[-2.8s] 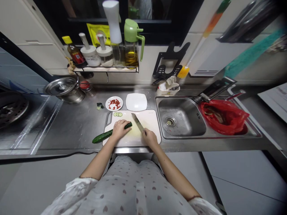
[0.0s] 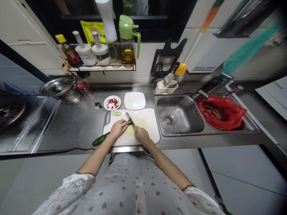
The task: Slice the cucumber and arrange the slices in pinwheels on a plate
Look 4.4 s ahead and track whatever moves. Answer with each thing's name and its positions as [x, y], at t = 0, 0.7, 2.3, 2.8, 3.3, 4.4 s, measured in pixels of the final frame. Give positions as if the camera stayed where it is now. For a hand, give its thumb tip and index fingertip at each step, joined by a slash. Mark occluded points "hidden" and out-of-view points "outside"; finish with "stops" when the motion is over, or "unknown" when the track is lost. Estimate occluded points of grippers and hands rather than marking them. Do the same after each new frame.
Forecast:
kitchen knife: [133, 125] [135, 128] [135, 131] [135, 131] [134, 130] [133, 128]
right hand: [137, 130]/[136, 131] [139, 134]/[138, 135] [139, 136]/[137, 136] [139, 137]/[137, 136] [138, 136]/[136, 135] [137, 134]/[135, 132]

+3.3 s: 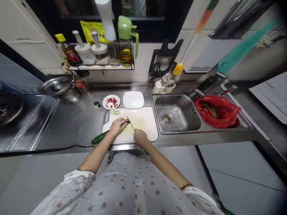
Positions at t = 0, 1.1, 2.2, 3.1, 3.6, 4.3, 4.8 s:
kitchen knife: [133, 128] [132, 126] [139, 131] [141, 130] [143, 131] [145, 127] [145, 126]
thin cucumber slice: hidden hidden hidden [132, 119] [133, 122] [124, 116] [119, 113]
left hand: [127, 123]/[129, 120] [127, 123]/[128, 120] [127, 123]/[128, 119] [132, 121]/[132, 116] [132, 121]/[133, 120] unknown
right hand: [137, 134]/[135, 133] [136, 131]/[134, 130] [144, 137]/[143, 138] [144, 137]/[144, 129] [146, 138]/[146, 131] [148, 135]/[149, 129] [148, 134]/[148, 130]

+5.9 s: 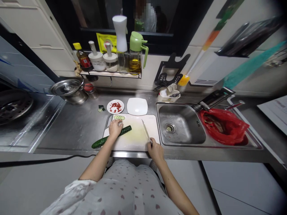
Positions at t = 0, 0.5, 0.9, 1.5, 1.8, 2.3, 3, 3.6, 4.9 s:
kitchen knife: [147, 133] [142, 131] [138, 132] [136, 133] [136, 133] [138, 137] [137, 136] stops
left hand: [122, 124]/[122, 121] [124, 126]/[125, 126] [129, 128]/[130, 127] stops
right hand: [150, 143]/[150, 139] [145, 138]/[145, 137] [142, 138]/[142, 138] [140, 139]/[139, 139] [140, 140]/[139, 139] [142, 143]/[140, 143] [141, 143]/[140, 143] [140, 143]/[139, 143] [138, 142]/[137, 141]

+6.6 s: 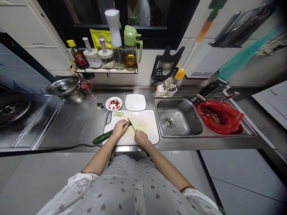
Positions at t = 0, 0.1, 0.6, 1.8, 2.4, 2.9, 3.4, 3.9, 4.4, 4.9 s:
kitchen knife: [134, 130] [134, 129] [136, 131] [143, 130] [144, 132] [146, 131] [147, 131] [146, 131] [146, 130] [141, 127]
thin cucumber slice: hidden hidden hidden [131, 122] [132, 122] [123, 116] stops
left hand: [128, 124]/[130, 123] [128, 124]/[130, 123] [128, 124]/[130, 123] [130, 121]/[130, 118] [130, 122]/[131, 121] [121, 117]/[121, 115] [121, 115]/[121, 113] [121, 116]/[123, 115] [123, 119]/[123, 118] [128, 123]/[129, 122]
right hand: [138, 135]/[136, 134] [137, 135]/[136, 133] [139, 137]/[138, 136] [146, 136]/[147, 128] [150, 138]/[150, 131] [153, 138]/[152, 132] [153, 138]/[152, 132] [152, 138]/[152, 132] [151, 136]/[151, 132] [144, 132]/[144, 132]

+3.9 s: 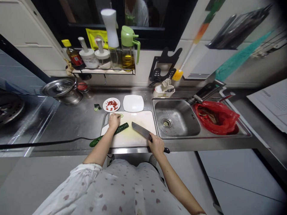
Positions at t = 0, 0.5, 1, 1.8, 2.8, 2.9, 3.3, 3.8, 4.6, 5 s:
kitchen knife: [144, 133] [144, 131] [139, 128] [134, 129] [135, 133] stops
left hand: [119, 118]/[121, 116] [120, 120]/[120, 119] [125, 125]/[126, 123] stops
right hand: [150, 140]/[150, 133] [149, 138]/[149, 133] [142, 133]/[141, 133] [137, 134]/[136, 135] [139, 138]/[138, 139] stops

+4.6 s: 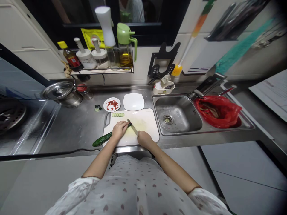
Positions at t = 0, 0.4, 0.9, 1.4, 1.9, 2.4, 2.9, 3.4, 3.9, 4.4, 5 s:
kitchen knife: [135, 131] [136, 132] [136, 132] [136, 132] [135, 131] [137, 134] [138, 135] [133, 129] [138, 136] [140, 131] [143, 131]
right hand: [140, 136]/[138, 136] [141, 138]/[139, 138] [140, 138]/[138, 137] [139, 137]/[138, 137] [139, 136]/[136, 135] [141, 140]/[140, 139] [142, 140]/[140, 140] [137, 134]/[135, 133] [142, 141]/[141, 141] [144, 138]/[144, 135] [145, 139]/[146, 131]

